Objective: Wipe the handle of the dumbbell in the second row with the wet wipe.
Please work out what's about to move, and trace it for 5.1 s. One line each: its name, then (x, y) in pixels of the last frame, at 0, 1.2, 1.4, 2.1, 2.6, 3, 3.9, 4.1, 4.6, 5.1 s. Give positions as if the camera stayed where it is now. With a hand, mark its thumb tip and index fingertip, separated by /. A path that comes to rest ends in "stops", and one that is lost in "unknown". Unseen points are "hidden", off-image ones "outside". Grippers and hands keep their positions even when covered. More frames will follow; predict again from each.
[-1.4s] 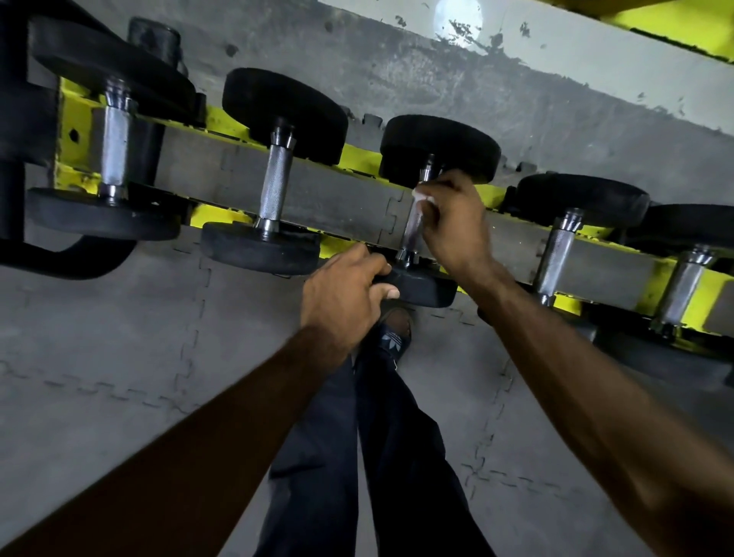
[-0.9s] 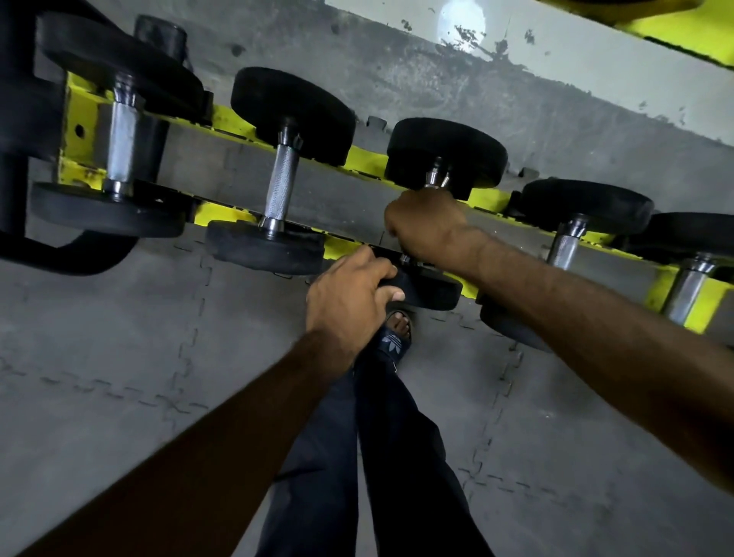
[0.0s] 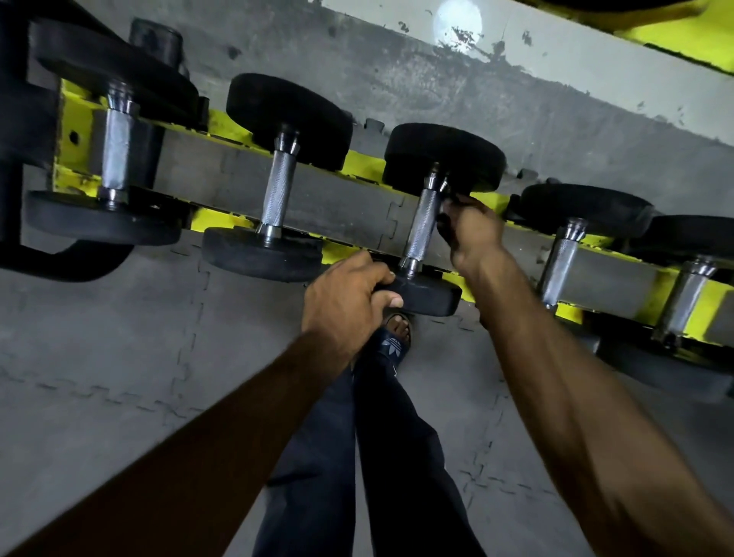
crumpled white wet wipe: hidden hidden (401, 236) (438, 230) (436, 232) (420, 266) (424, 263) (425, 262) (426, 266) (395, 218)
right hand: (443, 208)/(448, 196) (412, 199)/(405, 198) (411, 229)/(409, 230) (435, 230)/(435, 222) (433, 236)/(439, 229) (424, 270)/(426, 266) (412, 257)/(410, 258) (435, 272)/(429, 270) (429, 269)/(426, 259) (419, 213)/(411, 210)

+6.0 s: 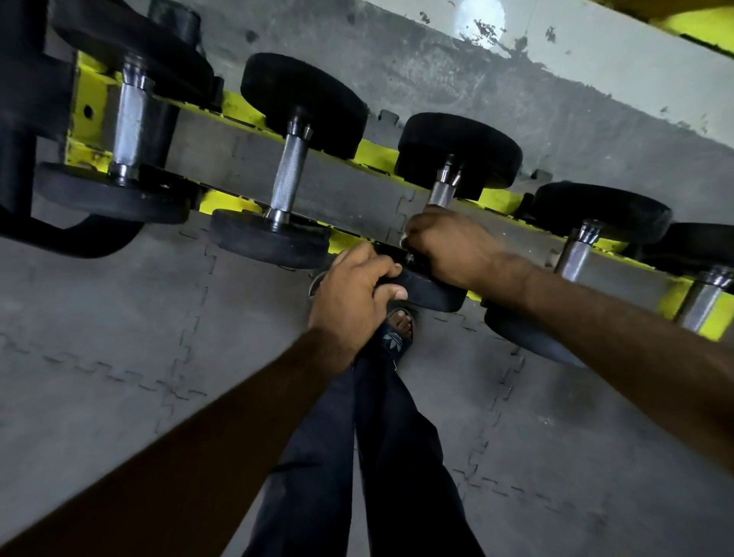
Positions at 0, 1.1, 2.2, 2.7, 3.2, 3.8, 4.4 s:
crumpled white wet wipe: (405, 241) hidden hidden (463, 257) (602, 308) hidden hidden
left hand: (401, 288)/(392, 277) (401, 288)/(394, 274) (402, 289)/(392, 273) (409, 297)/(405, 273) (535, 350)/(535, 324) (559, 353)/(557, 336) (557, 353)/(557, 340)
right hand: (424, 250)/(416, 245) (448, 204)/(452, 189) (441, 206)/(430, 198) (464, 262)/(466, 243) (604, 316)/(603, 305) (537, 302)/(549, 303) (547, 302)/(535, 296)

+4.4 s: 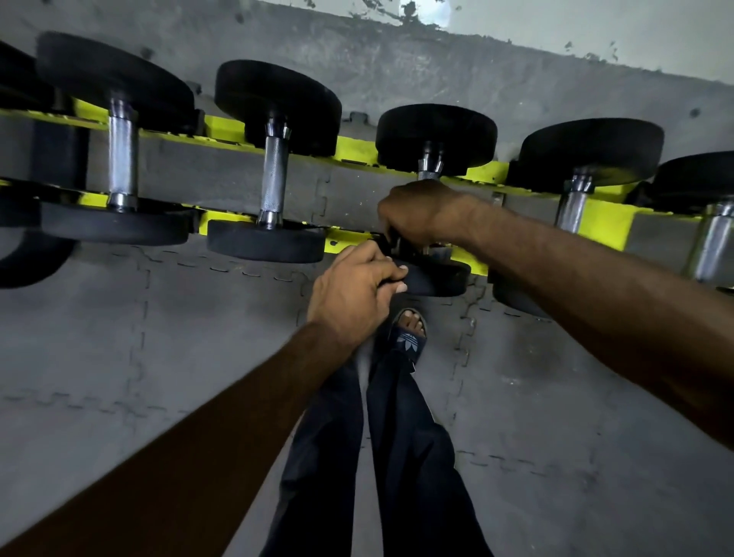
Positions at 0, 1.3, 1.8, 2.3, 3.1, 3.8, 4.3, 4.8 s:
crumpled white wet wipe: hidden (432, 248) hidden hidden (438, 243) (431, 216) (412, 199) (398, 247)
right hand: (401, 237)/(394, 234) (435, 255)/(431, 247) unknown

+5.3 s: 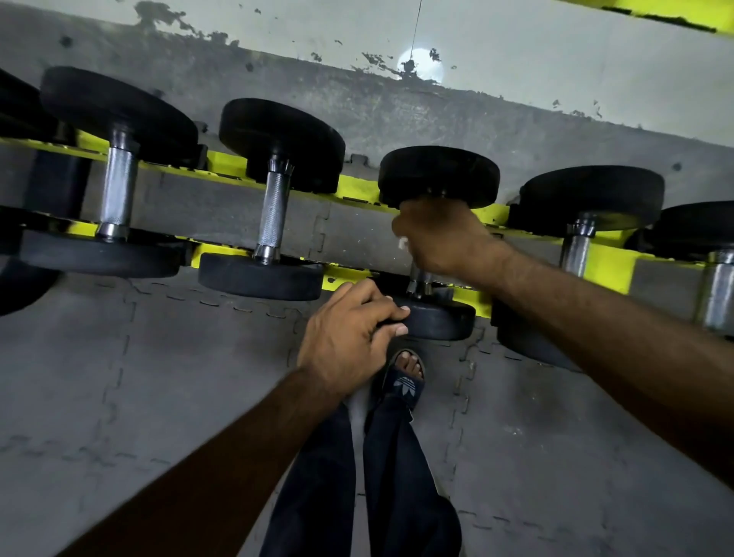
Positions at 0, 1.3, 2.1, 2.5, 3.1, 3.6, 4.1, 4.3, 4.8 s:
crumpled white wet wipe: (403, 242) (441, 258) (409, 244) (420, 242) (438, 239) (447, 221) (433, 222) (427, 223) (412, 225)
right hand: (414, 237)/(408, 234) (441, 255)/(438, 250) (433, 253)/(415, 243) (433, 241)/(420, 238) (430, 248)/(437, 239) (441, 217)/(454, 207) (429, 255)/(416, 236) (435, 252)/(426, 240) (438, 244)/(425, 234)

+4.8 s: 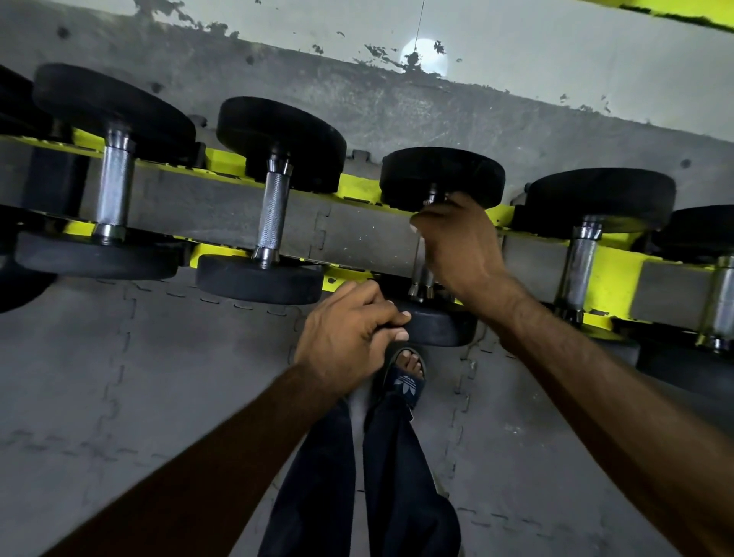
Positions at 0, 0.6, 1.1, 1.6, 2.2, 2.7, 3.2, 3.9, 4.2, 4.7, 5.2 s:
crumpled white wet wipe: (414, 227) (442, 257) (441, 275) (403, 266) (424, 252) (424, 226) (423, 201) (431, 246) (440, 265) (391, 280) (405, 272)
right hand: (441, 247)/(427, 237) (439, 265)/(437, 254) (437, 275)/(441, 271) (417, 258)/(410, 255) (433, 261)/(428, 257) (442, 232)/(440, 223) (433, 246)/(425, 227) (433, 256)/(436, 251) (439, 266)/(435, 261) (406, 275)/(405, 274) (416, 253)/(414, 254)

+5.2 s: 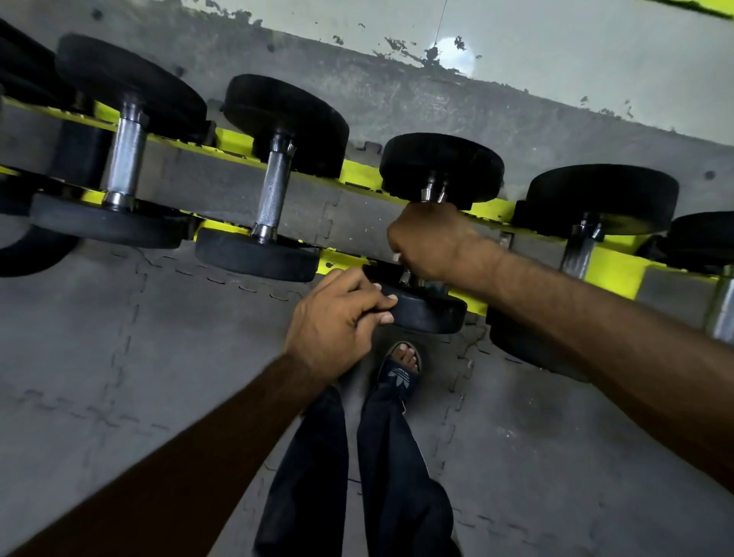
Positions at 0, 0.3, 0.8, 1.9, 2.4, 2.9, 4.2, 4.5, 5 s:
crumpled white wet wipe: (397, 257) (422, 213) (456, 290) (630, 338) (578, 307) hidden (566, 312) (569, 278) (580, 309)
left hand: (387, 313)/(384, 304) (387, 310)/(383, 303) (421, 338)/(414, 290) (623, 334)/(634, 331) (590, 342)/(553, 315) (574, 350)/(553, 331) (572, 343)/(550, 327) (573, 345)/(553, 331) (577, 345)/(556, 332)
right hand: (409, 239)/(408, 240) (444, 230)/(434, 226) (467, 299)/(466, 279) (621, 346)/(623, 328) (592, 315)/(576, 302) (561, 313)/(552, 305) (577, 321)/(573, 312) (578, 289)/(575, 288) (578, 316)/(578, 312)

